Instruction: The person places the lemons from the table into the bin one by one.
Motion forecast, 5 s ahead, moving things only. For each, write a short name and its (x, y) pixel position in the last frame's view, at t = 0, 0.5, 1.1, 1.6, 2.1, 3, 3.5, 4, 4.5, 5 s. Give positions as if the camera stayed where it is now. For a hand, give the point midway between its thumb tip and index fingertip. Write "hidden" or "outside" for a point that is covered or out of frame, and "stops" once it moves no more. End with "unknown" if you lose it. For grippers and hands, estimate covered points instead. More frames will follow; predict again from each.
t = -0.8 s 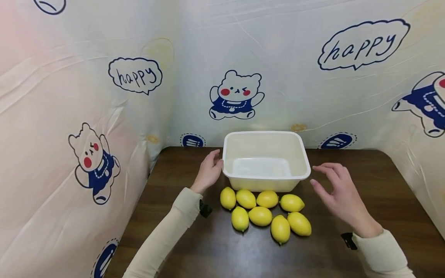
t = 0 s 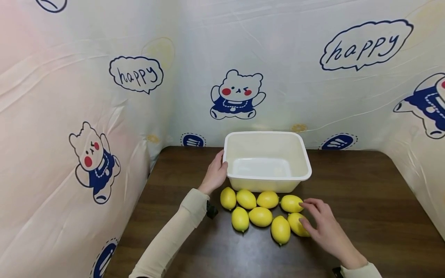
yellow lemon: (299, 225) (298, 224) (298, 224) (299, 226) (300, 227) (303, 230) (302, 231) (303, 232) (305, 229) (311, 223)
right hand: (295, 214) (286, 225) (286, 227) (286, 231) (288, 231) (292, 236) (291, 236) (292, 237) (295, 232) (301, 224)

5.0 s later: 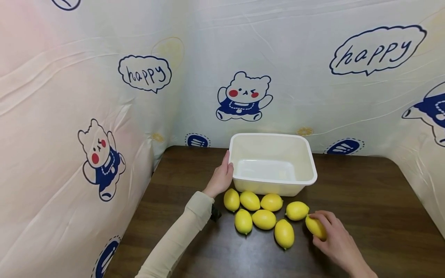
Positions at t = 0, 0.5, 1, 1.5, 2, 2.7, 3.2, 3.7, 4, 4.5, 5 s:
yellow lemon: (317, 226) (322, 222) (323, 217) (323, 213) (324, 210) (325, 201) (325, 197) (325, 193) (325, 190) (325, 183) (324, 179)
right hand: (306, 228) (312, 222) (312, 219) (312, 214) (312, 211) (314, 203) (313, 199) (314, 195) (313, 192) (314, 185) (314, 181)

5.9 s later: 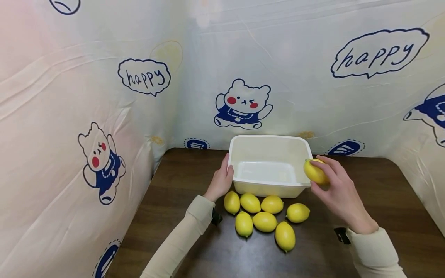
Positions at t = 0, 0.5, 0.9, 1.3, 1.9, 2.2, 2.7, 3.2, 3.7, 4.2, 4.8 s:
yellow lemon: (317, 171) (311, 174) (306, 176) (304, 175) (302, 177) (301, 179) (301, 179) (263, 174) stops
right hand: (307, 174) (301, 174) (297, 174) (295, 174) (294, 176) (293, 177) (292, 177) (296, 179) (301, 179) (303, 184) (287, 205)

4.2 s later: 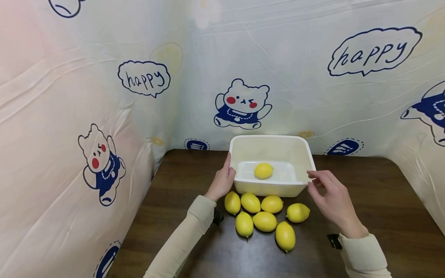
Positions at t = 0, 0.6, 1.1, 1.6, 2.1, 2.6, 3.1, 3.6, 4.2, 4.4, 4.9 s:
right hand: (303, 181) (287, 202) (287, 207) (286, 212) stops

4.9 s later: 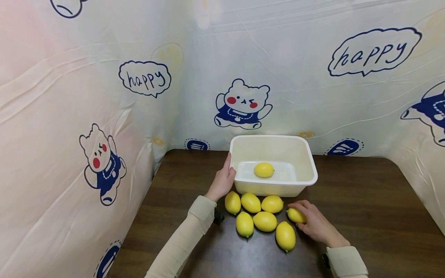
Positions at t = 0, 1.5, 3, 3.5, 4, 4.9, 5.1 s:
yellow lemon: (298, 214) (299, 211) (297, 207) (299, 209) (299, 207) (301, 198) (303, 196)
right hand: (287, 215) (288, 213) (286, 212) (287, 214) (286, 212) (288, 204) (290, 201)

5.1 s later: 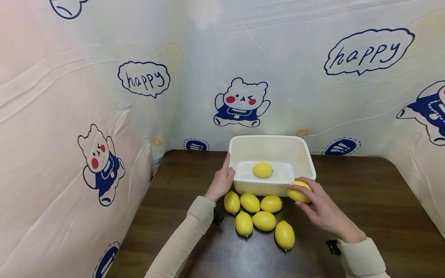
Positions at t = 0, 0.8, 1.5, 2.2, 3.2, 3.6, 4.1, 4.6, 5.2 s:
yellow lemon: (300, 192) (302, 181) (304, 176) (307, 170) (304, 167) (303, 168) (301, 168) (302, 168) (281, 176)
right hand: (287, 197) (289, 187) (291, 182) (295, 176) (291, 172) (291, 172) (290, 172) (290, 171) (297, 172)

